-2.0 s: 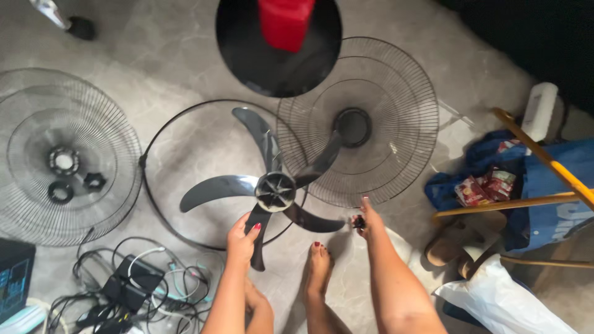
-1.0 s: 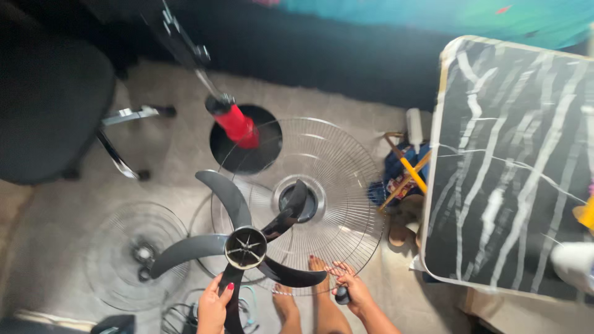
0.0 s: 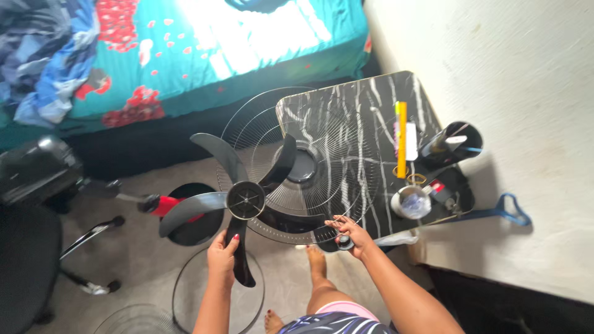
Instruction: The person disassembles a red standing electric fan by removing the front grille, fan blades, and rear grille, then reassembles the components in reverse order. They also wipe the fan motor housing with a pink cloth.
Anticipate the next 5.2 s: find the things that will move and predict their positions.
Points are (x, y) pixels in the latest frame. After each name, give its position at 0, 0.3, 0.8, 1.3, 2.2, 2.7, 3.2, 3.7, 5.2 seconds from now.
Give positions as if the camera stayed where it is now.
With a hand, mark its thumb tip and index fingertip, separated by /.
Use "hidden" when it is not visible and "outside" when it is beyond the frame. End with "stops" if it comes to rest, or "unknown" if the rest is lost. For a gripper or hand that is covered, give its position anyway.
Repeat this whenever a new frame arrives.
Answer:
black five-blade fan propeller: (246, 199) (267, 186) (303, 159) (333, 150) (345, 134) (355, 109) stops
front wire grille with solid black hub: (297, 165) (326, 146) (335, 134) (353, 117) stops
small black blade cap: (344, 242) (360, 227) (368, 225) (370, 191) (357, 158) hidden hidden hidden hidden
thin black grille rim ring: (218, 289) (218, 289) (218, 289) (218, 289) (218, 289) (218, 289) (218, 289) (218, 289) (212, 265)
left hand: (236, 240)/(234, 230) (262, 219)/(258, 210) (297, 183)/(292, 174) (327, 166)/(320, 158) (346, 168)/(334, 151) (273, 237)/(269, 233) (253, 333)/outside (243, 297)/(244, 299) (228, 305)/(224, 306)
right hand: (341, 231)/(334, 218) (360, 210)/(353, 199) (371, 193)/(363, 194) (380, 161)/(379, 163) (357, 151)/(366, 134) (297, 221)/(290, 212) (262, 254)/(260, 248) (241, 218)/(241, 212) (254, 221)/(254, 219)

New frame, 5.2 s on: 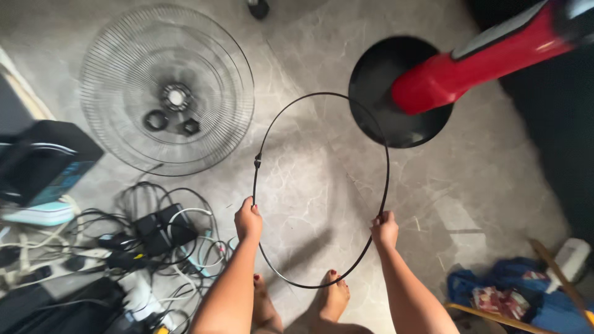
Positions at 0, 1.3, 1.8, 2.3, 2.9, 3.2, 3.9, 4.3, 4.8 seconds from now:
thin black grille rim ring: (322, 190) outside outside outside outside outside (537, 303) stops
left hand: (255, 206)/(252, 199) outside outside outside outside outside outside outside outside
right hand: (377, 219)/(379, 217) outside outside outside outside outside outside outside (243, 249)/(239, 244)

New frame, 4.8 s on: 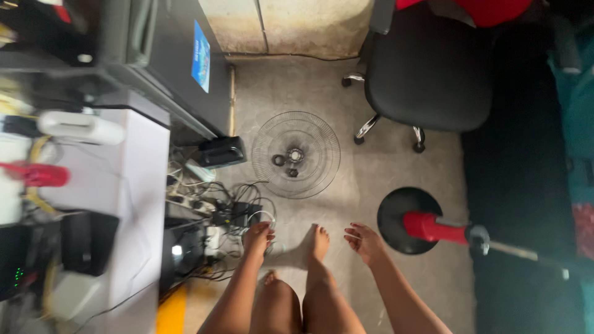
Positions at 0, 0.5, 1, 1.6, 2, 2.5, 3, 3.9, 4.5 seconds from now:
rear wire grille with open hub: (295, 155) (295, 155) (303, 161) (310, 157) (313, 151) (334, 149) (373, 225) outside outside
round black locking nut: (278, 160) (278, 160) (278, 160) (292, 161) (290, 155) (298, 147) (337, 200) outside outside
star-shaped black nut: (292, 172) (292, 172) (292, 172) (306, 178) (309, 177) (317, 180) (330, 237) outside outside
left hand: (267, 226)/(269, 223) (282, 200)/(283, 200) (277, 196)/(271, 196) (279, 192)/(273, 189) (272, 193)/(263, 194) (255, 192)/(256, 174) (263, 215)/(277, 192) outside outside
right hand: (355, 225)/(351, 223) (341, 190)/(339, 190) (338, 189)/(342, 186) (346, 195)/(349, 193) (359, 198)/(362, 193) (384, 226)/(392, 219) (375, 331)/(383, 327) outside outside

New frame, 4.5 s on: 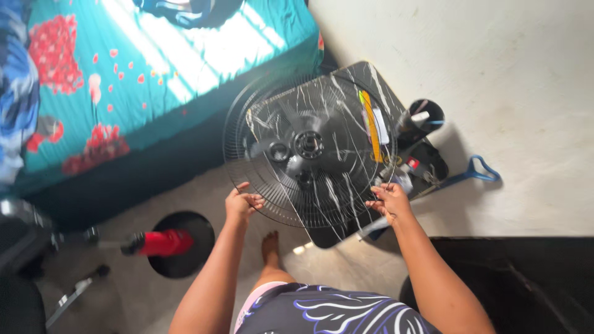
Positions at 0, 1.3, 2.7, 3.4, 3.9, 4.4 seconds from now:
rear wire grille with open hub: (308, 144) (301, 125) (300, 138) (279, 135) stops
round black locking nut: (278, 151) (272, 127) (273, 141) (252, 143) (236, 144) (236, 144)
star-shaped black nut: (304, 177) (290, 153) (292, 161) hidden hidden (195, 190)
red fan stand with black base and motor: (162, 243) (162, 243) (162, 243) (162, 243) (162, 243) (154, 233)
left hand: (251, 201)/(248, 185) (239, 171)/(239, 155) (253, 181)/(237, 172) (202, 214)/(197, 214) (117, 309)/(120, 308) (41, 290)/(40, 288)
right hand: (378, 191)/(382, 187) (356, 183)/(361, 178) (345, 183)/(362, 179) (246, 193)/(241, 183) (146, 239)/(142, 233) (36, 234)/(53, 213)

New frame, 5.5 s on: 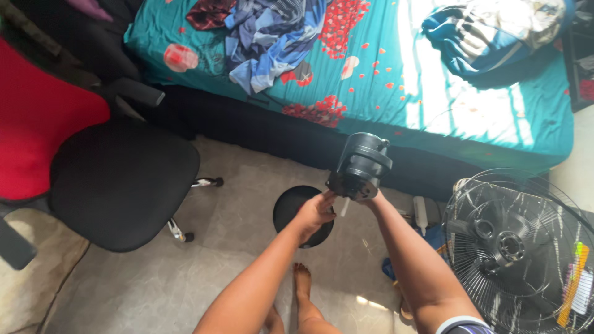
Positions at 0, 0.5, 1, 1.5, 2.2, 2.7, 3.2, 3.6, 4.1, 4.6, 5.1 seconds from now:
red fan stand with black base and motor: (320, 206) (339, 207) (320, 210) stops
red and black office chair: (123, 186) (123, 186) (123, 186) (123, 186) (106, 200) (133, 230) (105, 299) (94, 330) (80, 328) stops
left hand: (334, 217)/(337, 190) (365, 218)/(364, 198) (308, 231)/(301, 219) (197, 266)/(191, 260) (60, 286)/(41, 303) (111, 313)/(99, 330) outside outside outside outside outside
right hand: (342, 187)/(335, 178) (373, 170)/(364, 171) (332, 242)/(335, 233) (235, 189)/(234, 186) (164, 120)/(154, 99) (172, 144)/(155, 121) (139, 199)/(120, 179) (112, 232)/(89, 215) (64, 230)/(74, 218) outside outside

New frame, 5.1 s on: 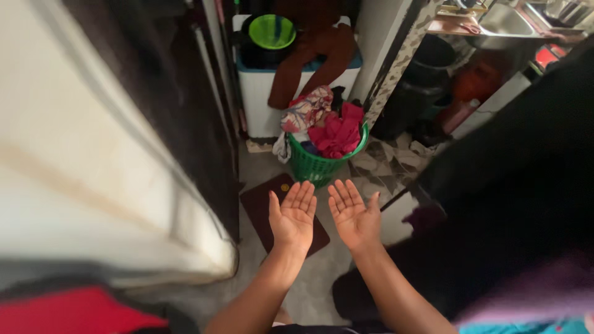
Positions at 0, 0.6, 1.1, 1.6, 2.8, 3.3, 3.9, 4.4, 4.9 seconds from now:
left hand: (269, 194)/(299, 184) (319, 117)/(345, 119) (397, 117)/(422, 127) (545, 193)/(583, 218) unknown
right hand: (378, 193)/(346, 181) (404, 143)/(379, 126) (474, 171)/(452, 145) outside unknown

